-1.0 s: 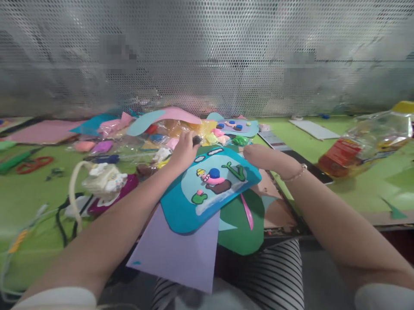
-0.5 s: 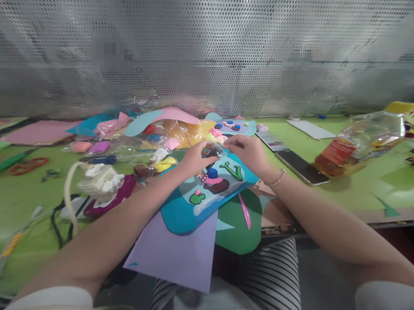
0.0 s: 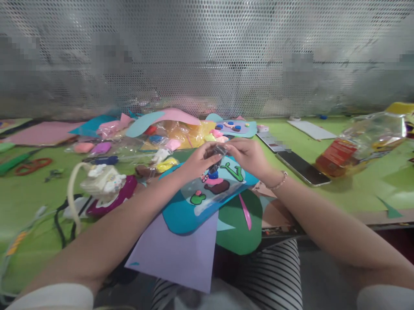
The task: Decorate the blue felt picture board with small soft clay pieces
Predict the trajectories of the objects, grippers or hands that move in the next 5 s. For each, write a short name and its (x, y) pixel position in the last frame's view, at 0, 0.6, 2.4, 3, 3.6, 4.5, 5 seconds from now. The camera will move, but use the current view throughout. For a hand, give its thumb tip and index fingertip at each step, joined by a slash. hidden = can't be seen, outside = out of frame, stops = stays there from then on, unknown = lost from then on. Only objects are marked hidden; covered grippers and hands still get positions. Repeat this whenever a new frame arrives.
black clay in clear wrapper: (214, 151) (212, 155) hidden (172, 149) stops
pink clay in clear wrapper: (216, 133) (216, 133) hidden (205, 151) (202, 145) (206, 149) (210, 155)
left hand: (223, 156)/(224, 146) (223, 154)/(225, 154) (190, 150)/(191, 142) (212, 157)/(210, 141) (209, 148)/(204, 145) (212, 153)/(206, 150) (214, 162)/(210, 154)
right hand: (225, 147)/(221, 155) (221, 158)/(236, 169) unknown

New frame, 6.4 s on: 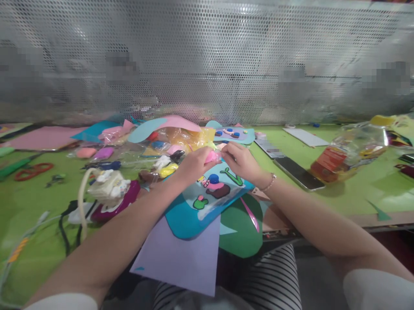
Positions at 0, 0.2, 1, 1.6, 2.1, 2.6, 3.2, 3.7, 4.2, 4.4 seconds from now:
pink clay in clear wrapper: (212, 157) (213, 160) (198, 159) (198, 160) (201, 160) stops
tiny pink clay piece: hidden hidden hidden hidden (222, 156) (217, 163) (211, 163) hidden hidden hidden
left hand: (220, 162)/(214, 155) (223, 165)/(215, 161) (198, 163)/(195, 159) (196, 163)/(195, 160) (202, 163)/(200, 156) (200, 159)/(199, 155) (204, 159)/(204, 155) (206, 169)/(206, 159) stops
right hand: (223, 155)/(222, 159) (222, 160)/(221, 164) (225, 146)/(228, 156) (220, 153)/(225, 160) (220, 153)/(228, 163) (214, 162)/(217, 167) (210, 165)/(218, 174) (207, 178)/(212, 184) stops

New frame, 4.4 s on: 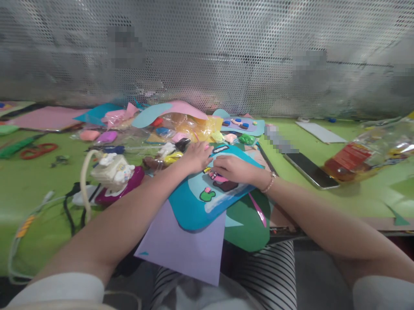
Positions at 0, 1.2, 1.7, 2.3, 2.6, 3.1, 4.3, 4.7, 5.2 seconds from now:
right hand: (212, 170)/(218, 175) (222, 168)/(215, 170) (219, 172)/(217, 175) (218, 172)/(219, 176) (219, 169)/(220, 174) (226, 157)/(224, 160) (222, 163)/(220, 167) (233, 149)/(234, 152) (233, 149)/(232, 151)

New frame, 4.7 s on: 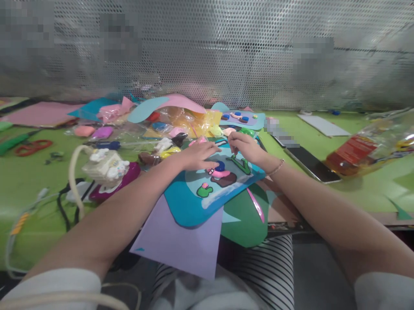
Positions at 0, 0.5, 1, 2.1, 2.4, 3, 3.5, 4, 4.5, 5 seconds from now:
blue felt picture board: (213, 181) (213, 181) (213, 181) (213, 181) (213, 181) (213, 181) (213, 181) (215, 173) (225, 145) (224, 148)
tiny pink clay piece: hidden hidden (223, 142) (224, 143) (225, 141) (218, 149) (218, 156) (217, 154) (228, 138) (231, 133)
left hand: (219, 166)/(222, 152) (219, 165)/(222, 153) (217, 157)/(221, 151) (211, 150)/(208, 147) (210, 149)/(208, 147) (211, 150)/(208, 147) (211, 150)/(207, 148) (208, 141)/(205, 140) (198, 126)/(196, 130) (198, 131)/(196, 136)
right hand: (231, 143)/(232, 147) (230, 143)/(230, 145) (227, 140)/(225, 142) (224, 144)/(227, 146) (222, 140)/(228, 152) (217, 149)/(218, 153) (217, 157)/(220, 157) (218, 152)/(216, 157) (225, 138)/(227, 141) (229, 132)/(236, 146)

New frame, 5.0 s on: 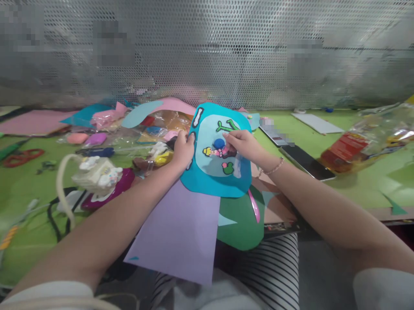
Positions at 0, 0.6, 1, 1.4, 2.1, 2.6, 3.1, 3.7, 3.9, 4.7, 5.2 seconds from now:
tiny pink clay piece: (224, 135) (222, 145) (221, 144) hidden hidden hidden hidden hidden hidden hidden hidden
right hand: (222, 134)/(230, 148) (219, 145)/(224, 148) (220, 143)/(230, 155) (218, 148)/(223, 152) (219, 149)/(233, 155) (218, 153)/(230, 160) (218, 153)/(230, 160) (225, 147)/(220, 148) (223, 148)/(220, 150) (223, 149)/(222, 152) (226, 148)/(223, 150)

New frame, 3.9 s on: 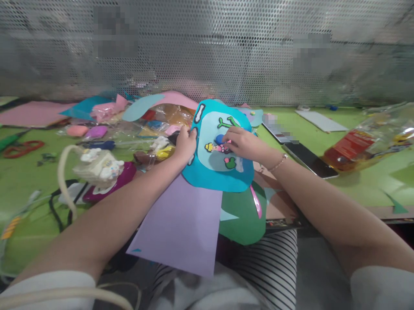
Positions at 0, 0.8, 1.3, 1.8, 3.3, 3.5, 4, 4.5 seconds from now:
blue felt picture board: (219, 146) (220, 147) (220, 146) (218, 141) (217, 144) (217, 144) (215, 163) (215, 191)
left hand: (194, 129)/(192, 135) (196, 130)/(194, 135) (195, 131)/(193, 135) (189, 128)/(189, 132) (190, 130)/(189, 132) (190, 130)/(189, 132) (199, 136)/(196, 138) (211, 154)/(211, 155)
right hand: (226, 143)/(222, 145) (226, 145)/(225, 148) (229, 143)/(226, 146) (228, 138)/(226, 138) (224, 144)/(224, 143) (226, 147)/(225, 145) (229, 133)/(229, 135) (230, 132)/(230, 135)

